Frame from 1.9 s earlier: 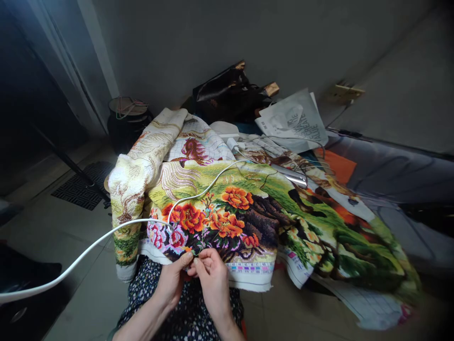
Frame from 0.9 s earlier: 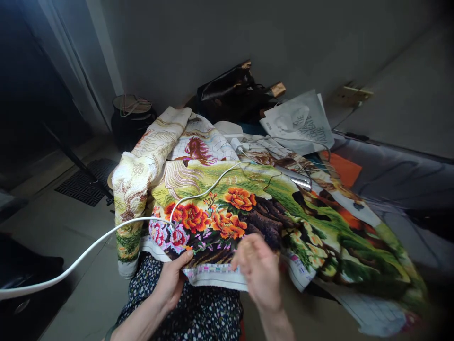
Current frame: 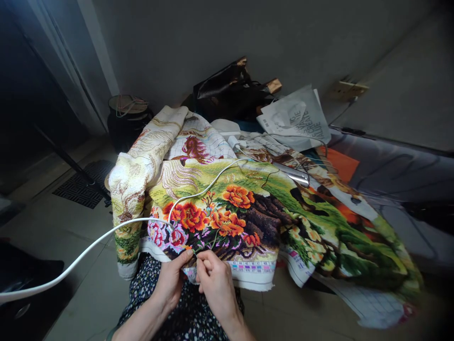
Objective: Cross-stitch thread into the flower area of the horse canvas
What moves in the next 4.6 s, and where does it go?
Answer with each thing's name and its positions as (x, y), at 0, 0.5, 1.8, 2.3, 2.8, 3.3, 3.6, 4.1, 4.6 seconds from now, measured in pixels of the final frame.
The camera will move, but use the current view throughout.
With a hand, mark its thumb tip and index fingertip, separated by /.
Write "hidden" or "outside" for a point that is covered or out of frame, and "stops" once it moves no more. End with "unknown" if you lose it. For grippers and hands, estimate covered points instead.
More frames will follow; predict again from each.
needle with green thread: (196, 256) (194, 259) (227, 252) (194, 250) (283, 203) (243, 234) (195, 258) (195, 256) (192, 261)
left hand: (192, 249)/(185, 237) (192, 248)/(190, 250) (189, 249)/(174, 230) (191, 250)/(177, 230) (190, 250)/(175, 230) (189, 251)/(183, 235) (190, 251)/(182, 234) (190, 251)/(178, 232) (190, 249)/(184, 247)
right hand: (198, 258)/(194, 265) (195, 260)/(193, 267) (232, 251)/(227, 252) (199, 242)/(199, 250) (302, 183)/(305, 190) (247, 225)/(249, 235) (200, 260)/(194, 263) (199, 259)/(192, 262) (192, 261)/(192, 269)

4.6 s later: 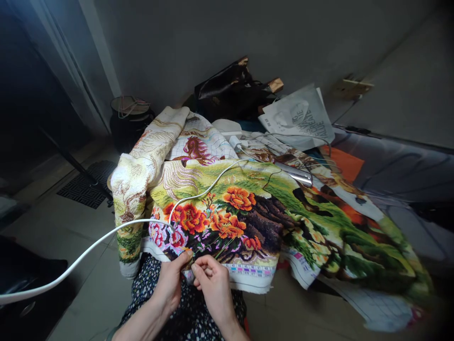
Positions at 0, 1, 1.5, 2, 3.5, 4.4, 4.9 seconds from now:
needle with green thread: (193, 261) (192, 259) (192, 260) (193, 261) (192, 261) (192, 259) (193, 252)
left hand: (191, 249)/(185, 247) (192, 249)/(188, 254) (192, 250)/(190, 252) (191, 250)/(188, 249) (192, 251)/(187, 254) (191, 251)/(189, 255) (191, 254)/(182, 234)
right hand: (193, 262)/(193, 269) (194, 260)/(192, 267) (196, 261)/(193, 269) (195, 263)/(192, 264) (194, 261)/(191, 267) (195, 261)/(191, 267) (197, 250)/(195, 256)

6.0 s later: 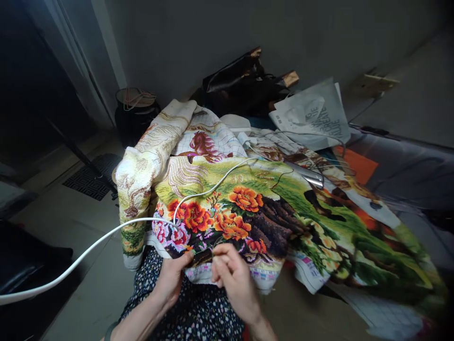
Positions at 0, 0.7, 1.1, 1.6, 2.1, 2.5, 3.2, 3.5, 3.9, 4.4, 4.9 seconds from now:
needle with green thread: (211, 254) (198, 256) (197, 255) (196, 254) (197, 255) (197, 254) (226, 256) (211, 258) (199, 259) (198, 257) (196, 259)
left hand: (192, 250)/(184, 231) (193, 252)/(186, 234) (192, 251)/(184, 232) (191, 250)/(183, 231) (193, 250)/(187, 234) (193, 250)/(191, 242) (193, 252)/(183, 229) (195, 253)/(190, 235) (195, 249)/(193, 247) (194, 249)/(191, 247) (194, 249)/(192, 251)
right hand: (218, 254)/(215, 254) (203, 258)/(194, 257) (203, 258)/(194, 260) (202, 257)/(194, 259) (204, 255)/(195, 258) (204, 255)/(196, 259) (253, 253)/(245, 263) unknown

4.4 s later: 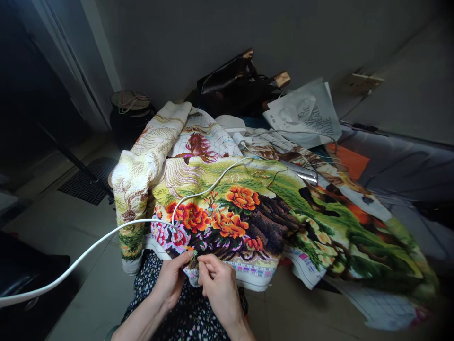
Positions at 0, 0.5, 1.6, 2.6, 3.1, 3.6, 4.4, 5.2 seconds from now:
needle with green thread: (197, 258) (195, 261) (196, 261) (196, 261) (196, 261) (195, 260) (192, 251) (271, 241)
left hand: (193, 251)/(190, 248) (193, 251)/(191, 252) (193, 251)/(190, 253) (193, 251)/(191, 253) (193, 251)/(191, 251) (193, 253)/(189, 255) (193, 253)/(187, 240) (190, 256)/(182, 234)
right hand: (199, 260)/(195, 267) (198, 262)/(194, 266) (196, 263)/(194, 267) (197, 262)/(193, 265) (197, 264)/(193, 266) (198, 262)/(193, 266) (197, 254)/(190, 252) (289, 232)/(288, 236)

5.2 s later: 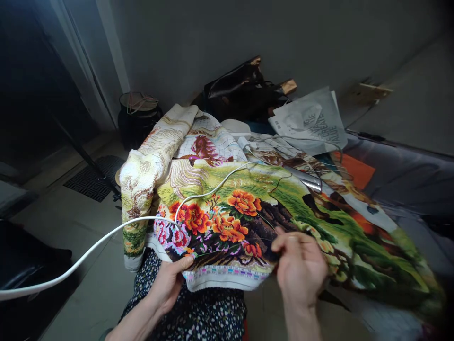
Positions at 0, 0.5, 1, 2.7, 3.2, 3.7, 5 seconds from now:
needle with green thread: (273, 244) (197, 258) (196, 258) (195, 252) (209, 246) hidden (199, 255)
left hand: (193, 255)/(185, 233) (192, 256)/(183, 233) (192, 256)/(185, 235) (194, 253)/(191, 246) (197, 253)/(195, 245) (194, 253)/(188, 234) (194, 253)/(188, 232)
right hand: (292, 236)/(291, 241) (202, 262)/(193, 260) (203, 262)/(193, 260) (201, 255)/(191, 256) (234, 255)/(223, 260) unknown

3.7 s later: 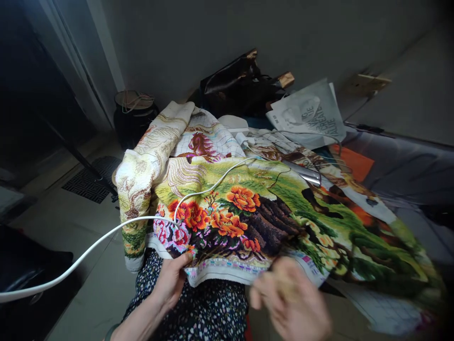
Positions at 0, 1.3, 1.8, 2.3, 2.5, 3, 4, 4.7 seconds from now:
needle with green thread: hidden (199, 254) (198, 252) (197, 252) (197, 252) (197, 252) (219, 235) (208, 247)
left hand: (193, 252)/(187, 233) (194, 252)/(187, 232) (194, 251)/(188, 230) (193, 253)/(190, 234) (193, 252)/(191, 235) (194, 253)/(193, 242) (195, 255)/(180, 230) (194, 256)/(179, 230)

